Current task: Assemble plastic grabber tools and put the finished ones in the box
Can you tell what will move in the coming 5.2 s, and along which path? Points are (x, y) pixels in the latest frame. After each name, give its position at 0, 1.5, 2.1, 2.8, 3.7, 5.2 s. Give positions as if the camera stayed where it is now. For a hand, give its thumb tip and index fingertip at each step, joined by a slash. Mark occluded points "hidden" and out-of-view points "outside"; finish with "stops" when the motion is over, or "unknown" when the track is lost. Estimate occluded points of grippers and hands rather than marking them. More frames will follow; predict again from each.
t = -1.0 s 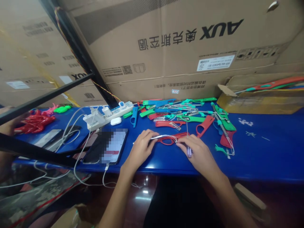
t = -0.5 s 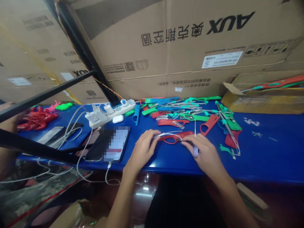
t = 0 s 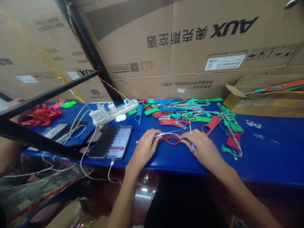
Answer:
red grabber body with metal rod: (174, 137) (176, 141) (177, 141) (178, 138) (180, 139) (183, 138)
purple-handled screwdriver: (192, 142) (195, 148) (197, 149) (197, 151) (195, 151) (202, 153)
small green plastic trigger: (227, 150) (227, 150) (227, 150) (227, 150) (227, 150) (183, 141)
left hand: (161, 136)/(163, 135) (163, 140)/(164, 140) (164, 140)/(164, 141) (164, 139)/(164, 140) (165, 139)/(164, 141) (183, 139)/(189, 149)
right hand: (182, 141)/(180, 139) (185, 147)/(182, 146) (185, 149)/(183, 145) (190, 144)/(186, 142) (193, 146)/(187, 143) (188, 145)/(185, 146)

